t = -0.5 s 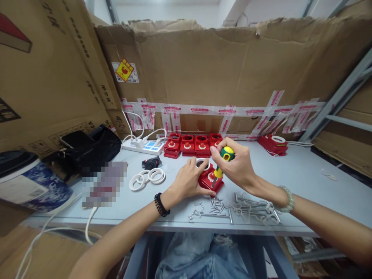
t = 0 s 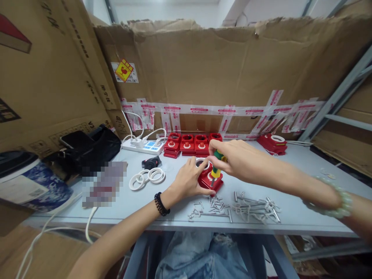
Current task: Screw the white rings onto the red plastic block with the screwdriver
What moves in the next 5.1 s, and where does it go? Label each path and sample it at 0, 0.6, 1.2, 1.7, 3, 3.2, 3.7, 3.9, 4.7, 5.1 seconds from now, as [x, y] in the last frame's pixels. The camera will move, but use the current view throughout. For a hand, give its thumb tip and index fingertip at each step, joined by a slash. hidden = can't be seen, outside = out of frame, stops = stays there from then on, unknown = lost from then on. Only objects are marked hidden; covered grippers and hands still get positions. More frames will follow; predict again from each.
green and yellow screwdriver: [217, 167] [214, 168] [220, 169] [219, 169] [219, 169] [215, 166] [217, 167] [217, 167] [239, 208] [235, 212]
right hand: [211, 158]/[217, 160] [213, 165]/[213, 161] [208, 151]/[212, 149] [207, 156]/[213, 150] [214, 157]/[212, 148] [217, 162]/[212, 153] [214, 155]/[214, 150] [217, 162]/[210, 149] [212, 175]/[221, 182] [214, 185]/[217, 186]

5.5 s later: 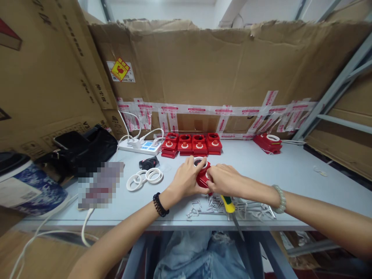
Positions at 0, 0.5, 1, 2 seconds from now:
green and yellow screwdriver: [230, 208] [239, 220] [246, 193] [218, 178]
red plastic plate with white ring: [203, 170] [206, 169] [204, 165] [177, 138]
left hand: [208, 190]/[207, 159] [212, 192]/[206, 158] [209, 178]/[203, 152] [171, 138]/[179, 139]
right hand: [212, 181]/[212, 183] [215, 193]/[218, 195] [225, 165]/[230, 169] [197, 163]/[206, 164]

